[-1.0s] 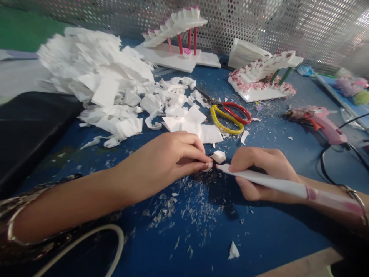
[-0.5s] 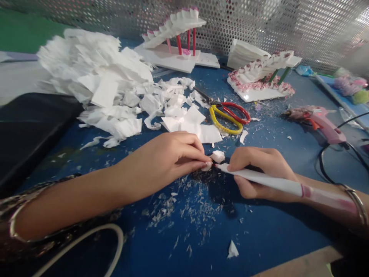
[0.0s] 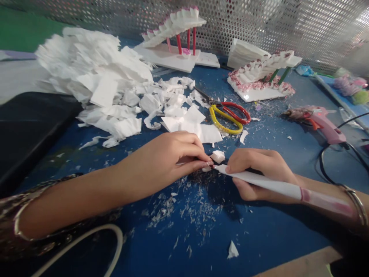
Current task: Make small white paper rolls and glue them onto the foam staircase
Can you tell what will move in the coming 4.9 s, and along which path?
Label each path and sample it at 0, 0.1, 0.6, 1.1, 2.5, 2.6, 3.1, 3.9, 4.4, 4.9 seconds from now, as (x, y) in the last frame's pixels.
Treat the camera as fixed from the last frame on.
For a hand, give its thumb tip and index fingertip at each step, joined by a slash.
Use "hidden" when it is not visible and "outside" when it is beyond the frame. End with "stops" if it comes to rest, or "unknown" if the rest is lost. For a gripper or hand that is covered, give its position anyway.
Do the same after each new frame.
white marker with pink cap: (278, 186) (280, 184) (281, 185) (280, 185) (279, 183) (280, 184) (287, 177) (280, 175) (279, 172) (277, 170)
left hand: (208, 163)/(209, 166) (209, 163)/(209, 166) (210, 163)/(208, 167) (210, 163)/(209, 167) (209, 165)/(209, 168) (209, 168)/(211, 164) (207, 171)/(204, 173) (207, 172)/(203, 174) (206, 172)/(205, 174) (206, 174)/(206, 176)
right hand: (236, 177)/(234, 179) (236, 175)/(235, 178) (237, 177)/(235, 179) (238, 176)/(234, 178) (238, 173)/(236, 177) (238, 175)/(235, 179) (242, 179)/(241, 176) (237, 177)/(235, 176) stops

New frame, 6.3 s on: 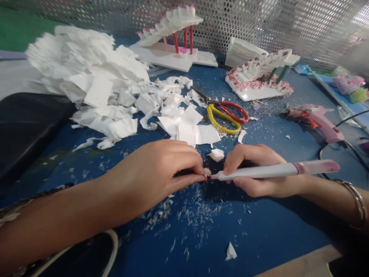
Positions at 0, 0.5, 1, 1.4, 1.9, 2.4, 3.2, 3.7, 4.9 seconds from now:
left hand: (204, 174)/(200, 179) (207, 175)/(201, 180) (204, 175)/(201, 178) (205, 174)/(200, 176) (204, 174)/(200, 177) (205, 174)/(201, 177) (204, 169)/(207, 169) (205, 168)/(204, 170) (205, 175)/(203, 174)
right hand: (234, 181)/(230, 178) (233, 182)/(230, 177) (233, 183)/(230, 178) (234, 182)/(231, 177) (233, 182)/(231, 177) (234, 183)/(231, 178) (234, 175)/(232, 172) (235, 173)/(233, 171) (236, 179)/(232, 178)

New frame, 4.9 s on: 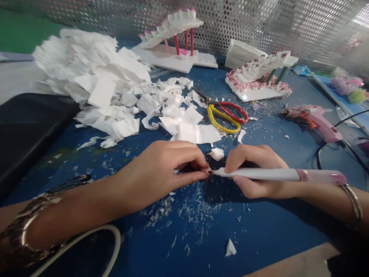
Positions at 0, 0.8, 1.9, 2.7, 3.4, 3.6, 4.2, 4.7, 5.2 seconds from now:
left hand: (206, 173)/(204, 173) (205, 173)/(202, 174) (206, 174)/(203, 175) (206, 174)/(202, 175) (203, 184)/(202, 189) (201, 182)/(203, 188) stops

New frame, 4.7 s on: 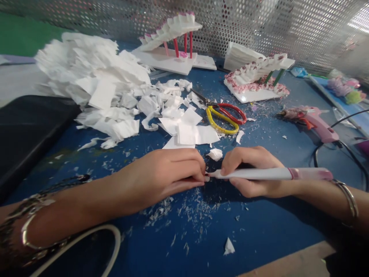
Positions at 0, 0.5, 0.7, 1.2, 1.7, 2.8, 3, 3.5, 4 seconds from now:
white marker with pink cap: (269, 174) (270, 176) (270, 176) (269, 174) (272, 168) (280, 155) (281, 153) (224, 168) (224, 168)
pink hot glue gun: (312, 120) (312, 120) (312, 120) (312, 120) (312, 120) (312, 120) (312, 120) (312, 120) (322, 118)
left hand: (200, 181)/(202, 186) (200, 182)/(203, 187) (202, 179)/(203, 185) (203, 179)/(202, 186) (201, 182)/(204, 181) (207, 186)/(218, 179) (207, 186)/(216, 180) (209, 182)/(206, 181) (206, 182)/(208, 180)
right hand: (231, 182)/(228, 180) (232, 182)/(229, 180) (231, 183)/(228, 183) (232, 180)/(229, 180) (234, 174)/(231, 171) (240, 155)/(240, 153) (241, 152)/(240, 148) (243, 145)/(223, 129) (322, 107)/(329, 117)

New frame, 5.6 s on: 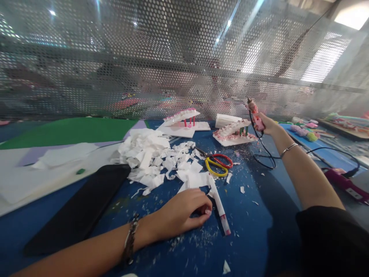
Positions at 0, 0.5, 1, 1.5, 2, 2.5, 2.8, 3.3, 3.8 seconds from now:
small white paper roll: (208, 212) (207, 211) (202, 157) (197, 157) (199, 158) (199, 157) (200, 157) (198, 153) (212, 131)
pink hot glue gun: (255, 115) (253, 120) (249, 126) (243, 136) (240, 139) (241, 138) (242, 138) (260, 145) (263, 160)
left hand: (208, 214)/(209, 215) (209, 213)/(209, 213) (203, 161)/(201, 160) (196, 155)/(195, 157) (199, 157)/(197, 157) (201, 158)/(197, 159) (199, 158)/(195, 160) (197, 156)/(196, 154) (213, 132)/(210, 131)

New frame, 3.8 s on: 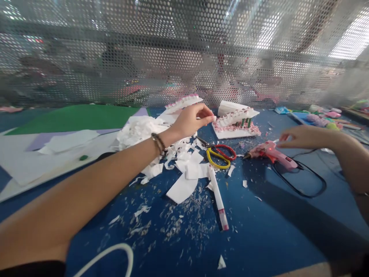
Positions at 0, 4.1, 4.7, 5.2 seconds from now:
small white paper roll: (214, 119) (216, 124) (215, 124) (180, 154)
foam staircase with green pillars and pink trim: (235, 123) (236, 123) (233, 127) (197, 140)
left hand: (214, 120)/(212, 119) (215, 126)/(217, 123) (225, 128)/(223, 125) (198, 152)/(198, 149)
right hand: (275, 143)/(283, 137) (248, 119)/(244, 114) (250, 116)/(242, 111) (227, 148)/(224, 139)

